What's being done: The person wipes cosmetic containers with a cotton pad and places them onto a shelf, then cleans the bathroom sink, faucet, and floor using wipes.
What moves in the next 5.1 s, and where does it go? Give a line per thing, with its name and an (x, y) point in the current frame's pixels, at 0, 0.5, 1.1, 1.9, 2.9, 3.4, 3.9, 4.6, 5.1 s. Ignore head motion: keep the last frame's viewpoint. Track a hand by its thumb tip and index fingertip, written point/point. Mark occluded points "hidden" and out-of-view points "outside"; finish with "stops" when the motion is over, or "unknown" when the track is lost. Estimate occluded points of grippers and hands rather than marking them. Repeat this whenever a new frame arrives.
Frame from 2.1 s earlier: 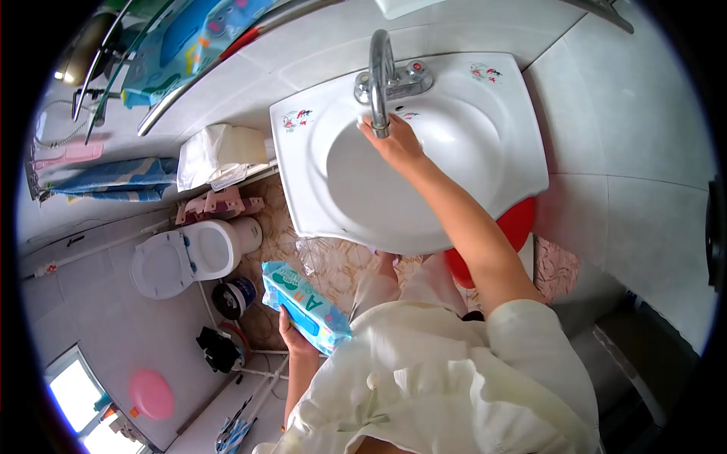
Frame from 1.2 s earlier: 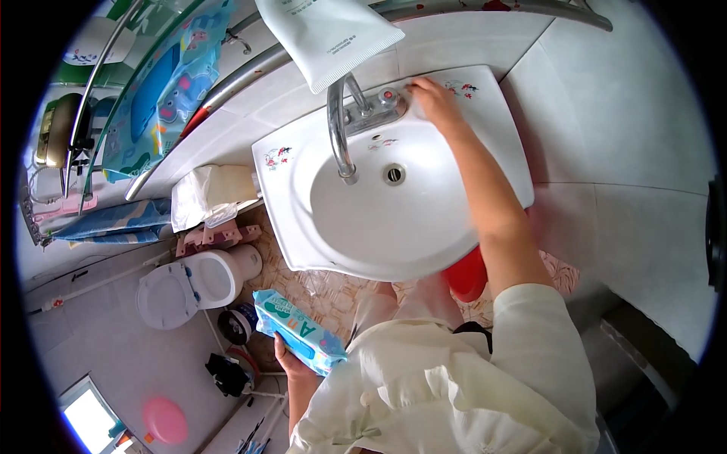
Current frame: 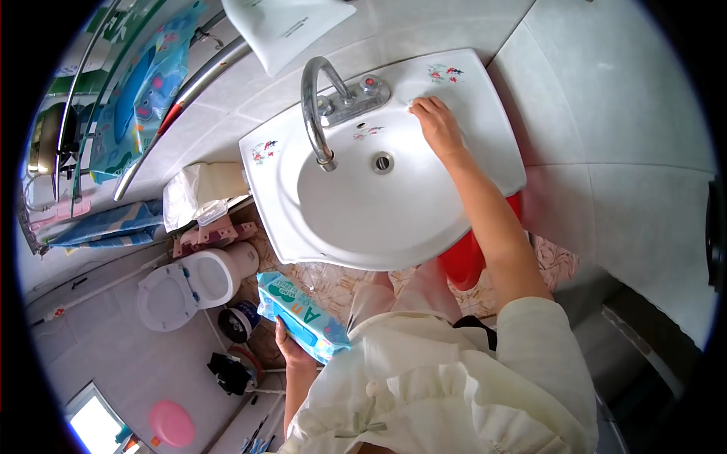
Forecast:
blue pack of baby wipes: (302, 317) (292, 323) (290, 322) (288, 324) (282, 304) (276, 303) (280, 309) (284, 310) (273, 329)
crumpled white wipe: (411, 106) (404, 101) (447, 118) (486, 54) (514, 193) (505, 194) (477, 211) (407, 260) (324, 259)
left hand: (277, 321)/(294, 302) (270, 326)/(285, 309) (266, 325)/(281, 308) (263, 327)/(281, 310) (257, 306)/(273, 285) (254, 306)/(269, 284) (258, 311)/(273, 289) (265, 312)/(277, 295) (257, 332)/(265, 317)
right hand: (419, 115)/(414, 111) (413, 102)/(409, 98) (455, 125)/(452, 123) (491, 53)/(488, 51) (519, 195)/(516, 188) (511, 197)/(506, 190) (482, 218)/(477, 211) (415, 264)/(411, 256) (331, 255)/(323, 250)

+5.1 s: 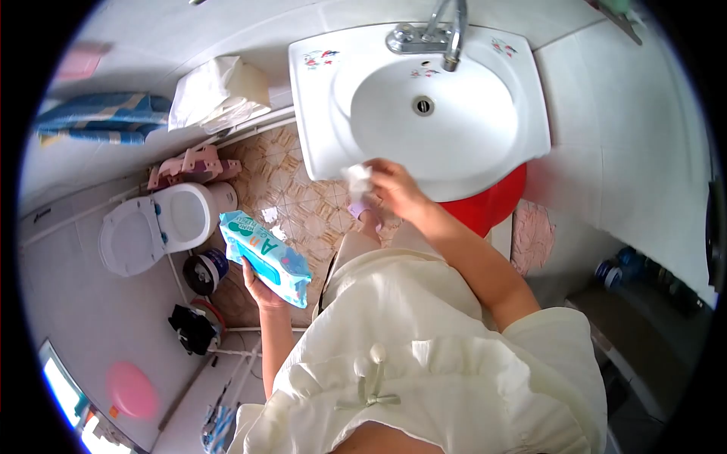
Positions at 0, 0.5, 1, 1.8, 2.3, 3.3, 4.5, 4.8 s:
blue pack of baby wipes: (265, 258) (276, 265) (284, 263) (290, 268) (307, 304) (335, 353) (322, 351) (330, 358)
crumpled white wipe: (358, 178) (353, 150) (352, 167) (342, 169) (337, 171) hidden (475, 208) (510, 215)
left hand: (242, 257)/(258, 240) (253, 270)/(266, 251) (259, 266)/(273, 249) (266, 274)/(276, 256) unknown
right hand: (369, 173)/(360, 168) (356, 147)/(350, 140) (362, 172)/(354, 167) (362, 183)/(359, 181) (354, 176)/(354, 176) (399, 175)/(398, 171) (480, 205)/(482, 204) (510, 216)/(508, 207)

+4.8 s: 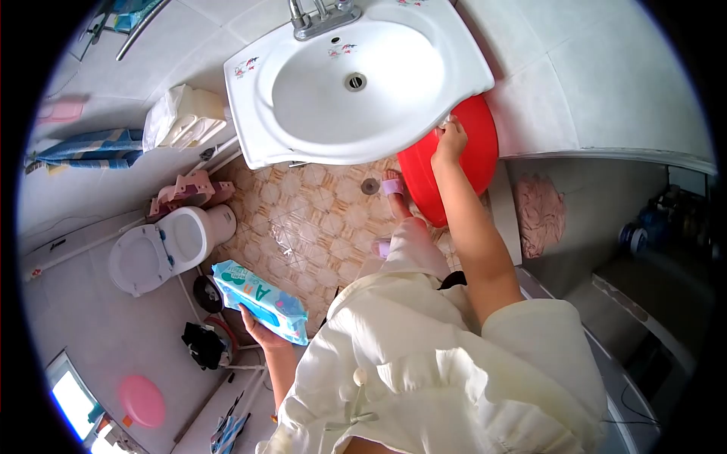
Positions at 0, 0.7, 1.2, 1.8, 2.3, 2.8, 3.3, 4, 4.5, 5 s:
blue pack of baby wipes: (260, 301) (263, 297) (262, 292) (261, 286) (264, 275) (271, 249) (273, 251) (263, 288) (260, 309) (279, 282)
crumpled white wipe: (445, 121) (439, 143) (498, 93) (465, 126) (463, 29) (456, 51) (482, 31) (480, 110) (331, 195) (342, 228)
left hand: (241, 305)/(253, 288) (244, 304)/(257, 283) (241, 300)/(254, 276) (238, 295)/(252, 271) (239, 280)/(256, 259) (244, 252)/(262, 234) (244, 255)/(264, 235) (239, 290)/(255, 273) (244, 310)/(255, 299) (265, 286)/(273, 274)
right hand: (444, 120)/(441, 114) (441, 138)/(442, 136) (499, 101)/(496, 97) (477, 132)/(474, 127) (465, 36)/(464, 34) (460, 60)/(457, 56) (486, 36)/(483, 32) (483, 124)/(477, 113) (336, 195)/(331, 187) (347, 230)/(343, 223)

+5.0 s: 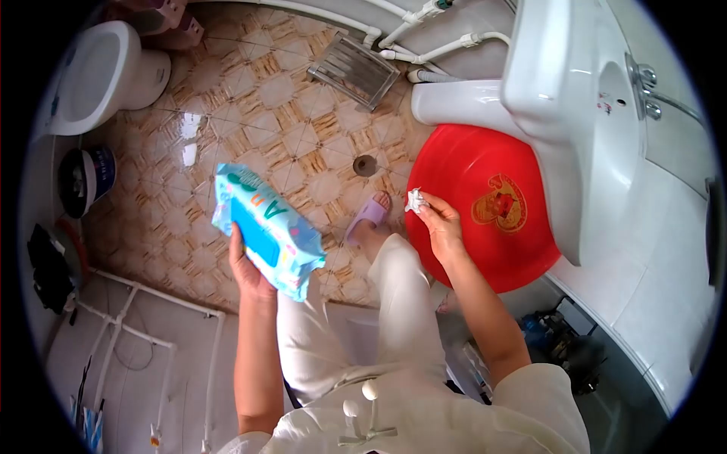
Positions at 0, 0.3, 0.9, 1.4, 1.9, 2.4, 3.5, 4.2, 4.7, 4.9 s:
blue pack of baby wipes: (267, 229) (329, 150) (372, 108) (369, 96) (344, 84) (278, 125) (277, 130) (273, 130) (280, 122) (284, 123)
crumpled white wipe: (415, 201) (428, 140) (508, 101) (515, 82) (463, 80) (415, 109) hidden hidden (448, 98) (428, 111)
left hand: (233, 224)/(257, 207) (302, 138)/(323, 131) (353, 92)/(368, 92) (350, 79)/(368, 76) (326, 70)/(341, 67) (281, 112)/(282, 102) (279, 117)/(284, 106) (275, 119)/(281, 106) (281, 114)/(288, 103) (284, 114)/(291, 103)
right hand: (422, 208)/(420, 195) (431, 146)/(431, 135) (509, 111)/(509, 102) (512, 97)/(518, 82) (467, 96)/(466, 82) (419, 125)/(416, 113) (412, 110)/(415, 99) (428, 108)/(430, 94) (452, 105)/(453, 98) (431, 118)/(429, 114)

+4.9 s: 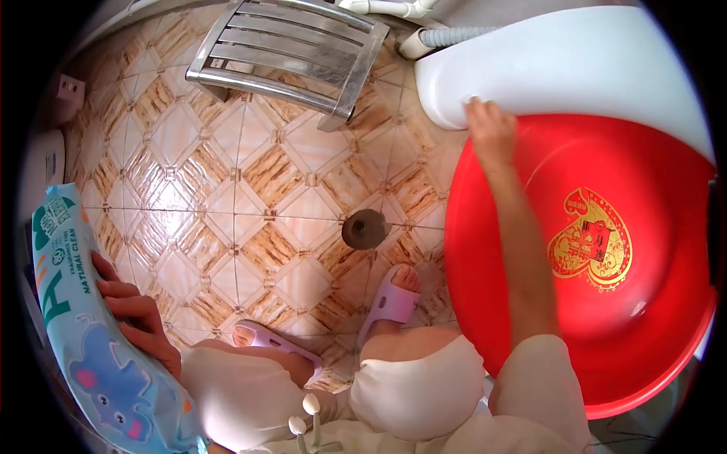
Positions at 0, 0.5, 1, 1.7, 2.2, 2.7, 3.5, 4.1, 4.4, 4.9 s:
blue pack of baby wipes: (97, 335) (160, 314) (293, 254) (366, 279) (377, 274) (361, 266) (320, 239) (321, 219) (259, 223) (228, 224)
crumpled white wipe: (469, 102) (481, 99) (653, 105) hidden hidden hidden (509, 117) (432, 120) (440, 71) (418, 97)
left hand: (87, 302)/(96, 249) (94, 305)/(112, 274) (187, 214)/(258, 178) (350, 269)/(330, 194) (361, 255)/(339, 191) (339, 248)/(325, 189) (278, 202)/(286, 183) (293, 175)/(290, 170) (197, 184)/(216, 170) (165, 194)/(185, 185)
right hand: (477, 116)/(473, 108) (483, 113)/(483, 107) (658, 121)/(660, 111) unknown

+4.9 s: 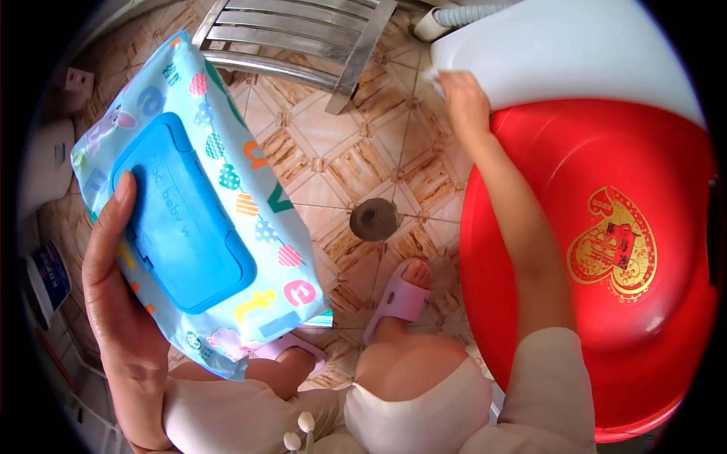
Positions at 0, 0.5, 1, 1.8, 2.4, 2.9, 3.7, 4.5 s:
blue pack of baby wipes: (195, 210) (184, 200) (187, 196) (191, 202) (201, 199) (222, 211) (216, 199) (217, 202)
crumpled white wipe: (432, 77) (406, 69) (410, 42) (422, 65) (421, 84) (469, 124) (442, 110) (437, 121)
left hand: (124, 180)/(156, 169) (121, 174)/(153, 164) (125, 170)/(156, 161) (127, 176)/(157, 166) (144, 173)/(172, 161) (158, 187)/(182, 174) (156, 168)/(184, 160) (151, 164)/(175, 160)
right hand: (447, 87)/(441, 82) (412, 81)/(404, 73) (417, 54)/(411, 47) (422, 80)/(422, 71) (432, 90)/(425, 86) (478, 130)/(475, 124) (451, 124)/(447, 111) (449, 124)/(444, 117)

